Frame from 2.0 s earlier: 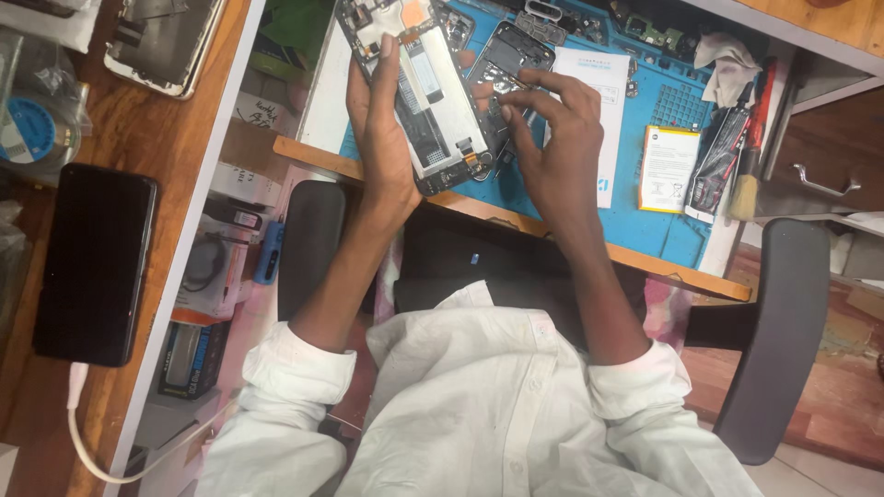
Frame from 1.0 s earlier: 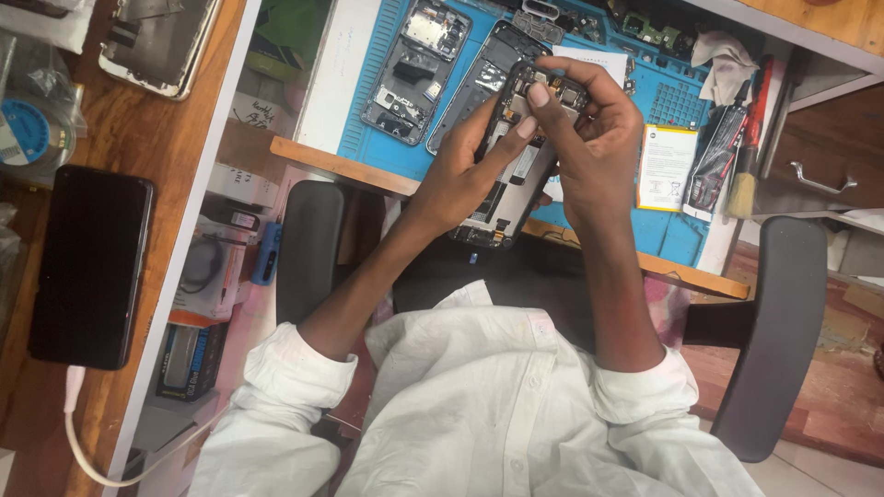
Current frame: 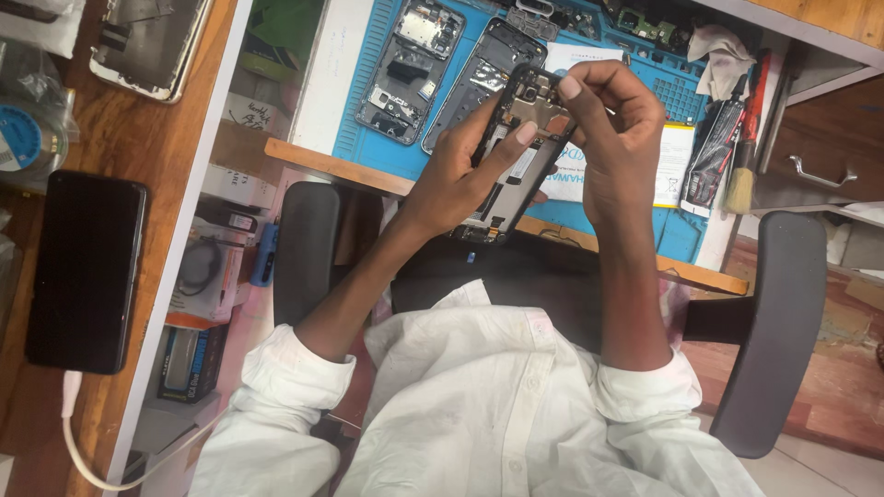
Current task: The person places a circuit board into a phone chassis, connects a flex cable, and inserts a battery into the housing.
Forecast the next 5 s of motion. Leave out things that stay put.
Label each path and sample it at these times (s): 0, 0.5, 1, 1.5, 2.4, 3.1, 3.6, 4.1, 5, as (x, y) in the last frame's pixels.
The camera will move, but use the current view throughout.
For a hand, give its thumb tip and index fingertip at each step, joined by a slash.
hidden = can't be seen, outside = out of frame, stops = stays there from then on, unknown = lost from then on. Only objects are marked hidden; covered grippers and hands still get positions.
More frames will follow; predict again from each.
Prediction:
open phone chassis with circuit board: (512, 155) (514, 151) (511, 149) (503, 150) (484, 137) (488, 147) (483, 148) stops
left hand: (527, 134)/(537, 101) (518, 123)/(536, 103) (520, 124)/(537, 100) (515, 114)/(529, 97) (431, 100)/(476, 59) (452, 100)/(480, 54) (447, 99)/(480, 55) stops
right hand: (569, 84)/(568, 88) (597, 69)/(567, 74) (566, 93)/(568, 81) (557, 93)/(556, 80) (499, 134)/(515, 106) (504, 123)/(503, 100) (498, 125)/(503, 101) (501, 120)/(503, 103) (501, 143)/(483, 112)

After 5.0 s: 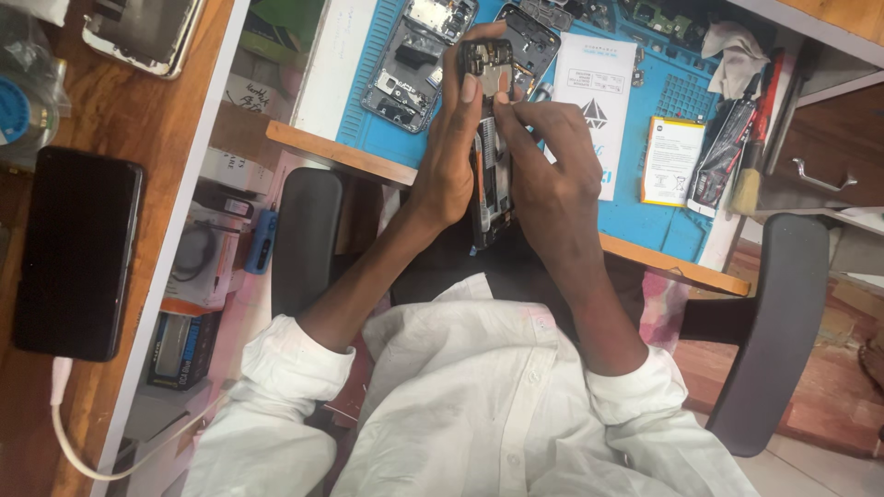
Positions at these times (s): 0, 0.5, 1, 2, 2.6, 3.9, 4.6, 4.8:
open phone chassis with circuit board: (490, 138) (509, 143) (504, 141) (522, 151) (512, 153) (526, 161) stops
left hand: (458, 86)/(492, 41) (477, 94)/(515, 43) (465, 88)/(506, 45) (465, 85)/(543, 40) (468, 83)/(536, 47) (537, 175)/(543, 71) (533, 177)/(550, 66) (540, 174)/(554, 61)
right hand: (513, 131)/(497, 98) (549, 113)/(543, 94) (534, 122)/(521, 101) (547, 141)/(597, 40) (522, 166)/(554, 69) (546, 144)/(559, 109) (545, 151)/(562, 101) (553, 143)/(568, 92)

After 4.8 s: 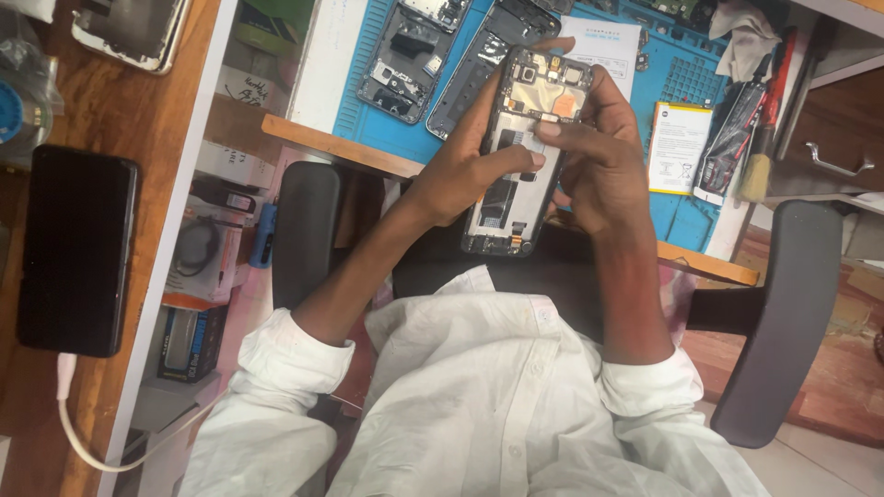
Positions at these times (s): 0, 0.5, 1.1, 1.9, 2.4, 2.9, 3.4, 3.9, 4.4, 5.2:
open phone chassis with circuit board: (525, 152) (520, 153) (510, 149) (506, 154) (499, 149) (488, 137) (480, 132) (482, 132) (481, 130) (475, 128)
left hand: (533, 164)/(545, 48) (540, 154)/(540, 53) (529, 112)/(537, 90) (533, 112)/(533, 76) (512, 108)/(513, 72) (500, 85)/(497, 58) (487, 76)/(489, 53) stops
right hand: (546, 132)/(560, 80) (581, 93)/(571, 83) (561, 94)/(561, 94) (566, 100)/(557, 106) (583, 97)/(550, 86) (531, 154)/(537, 93) (528, 170)/(538, 71) (529, 175)/(536, 69) (535, 191)/(537, 66) (524, 191)/(533, 72)

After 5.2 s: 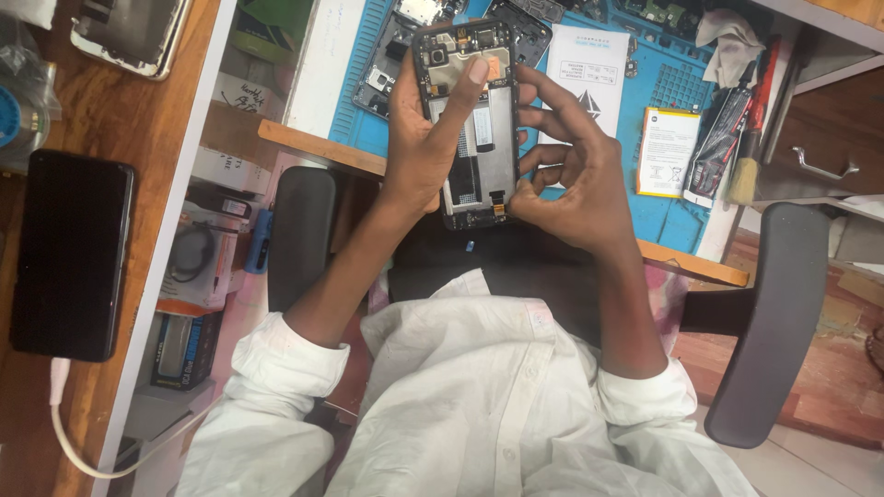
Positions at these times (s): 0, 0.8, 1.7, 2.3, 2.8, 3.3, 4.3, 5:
open phone chassis with circuit board: (470, 126) (485, 133) (509, 153) (506, 148) (512, 151) (514, 154) (497, 148) (501, 148)
left hand: (480, 72)/(480, 48) (498, 93)/(490, 60) (532, 114)/(523, 79) (532, 117)/(522, 71) (536, 128)/(528, 83) (538, 135)/(532, 90) (504, 92)/(511, 64) (511, 98)/(514, 73)
right hand: (518, 189)/(526, 71) (529, 158)/(538, 105) (556, 125)/(559, 125) (554, 124)/(553, 104) (561, 130)/(561, 111) (560, 133)/(564, 113) (505, 187)/(537, 75) (508, 142)/(527, 94)

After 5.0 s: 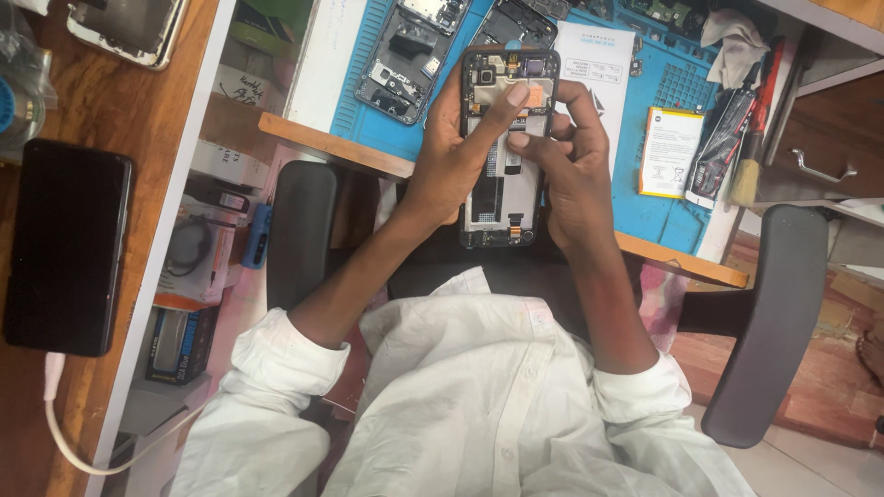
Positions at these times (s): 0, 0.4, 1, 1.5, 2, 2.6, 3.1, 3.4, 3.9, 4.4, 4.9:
open phone chassis with circuit board: (506, 146) (513, 144) (499, 126) (497, 108) (516, 118) (499, 112) (491, 116) (488, 125) (481, 124) (458, 123) (478, 133)
left hand: (518, 97)/(521, 71) (529, 121)/(526, 73) (504, 109)/(503, 47) (453, 62)/(483, 3) (445, 69)/(498, 24) (418, 58)/(491, 23) (414, 56)/(490, 27) (420, 60)/(467, 8) (410, 58)/(481, 24) (385, 55)/(479, 31) (421, 84)/(426, 41)
right hand: (513, 141)/(533, 93) (529, 137)/(529, 95) (525, 139)/(570, 92) (481, 156)/(486, 123) (480, 159)/(501, 128) (480, 199)/(481, 174) (493, 206)/(494, 179) (503, 196)/(496, 176) (519, 205)/(486, 177) (463, 216)/(475, 204) (506, 192)/(514, 188)

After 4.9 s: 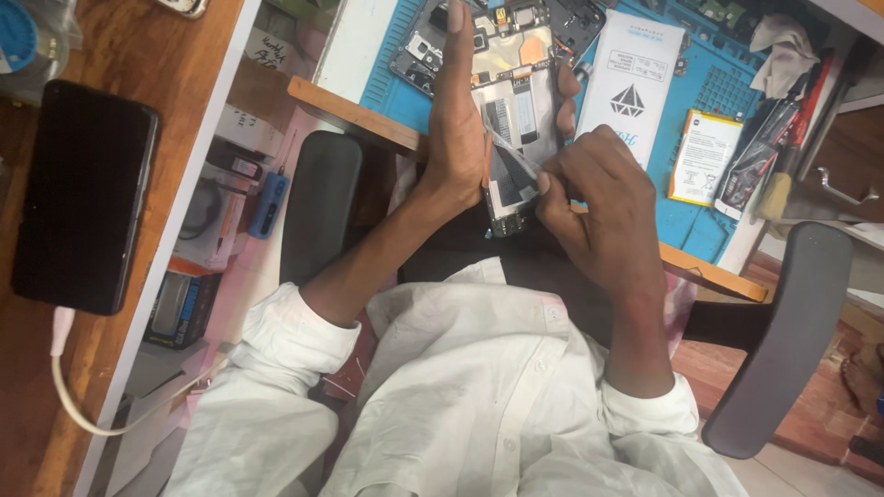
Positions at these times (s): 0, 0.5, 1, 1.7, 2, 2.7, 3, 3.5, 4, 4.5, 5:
open phone chassis with circuit board: (515, 117) (500, 109) (521, 117) (508, 108) (512, 110) (533, 116) (532, 109) (512, 112) (519, 93) (520, 93) (511, 88)
left hand: (458, 59)/(466, 13) (426, 11)/(536, 47) (452, 25)/(551, 19) (435, 19)/(552, 46) (440, 17)/(556, 49) (557, 134)/(550, 1) (556, 113)/(543, 1) (545, 106)/(528, 6) (552, 125)/(547, 38) (555, 115)/(549, 48) (545, 84)/(533, 18)
right hand: (540, 181)/(550, 178) (527, 170)/(551, 146) (522, 168)/(525, 147) (544, 163)/(545, 147) (558, 156)/(561, 147) (585, 145)/(596, 140) (584, 146)/(599, 138) (559, 154)/(575, 131) (575, 133)/(567, 126) (569, 125)/(559, 127) (560, 117)/(551, 125)

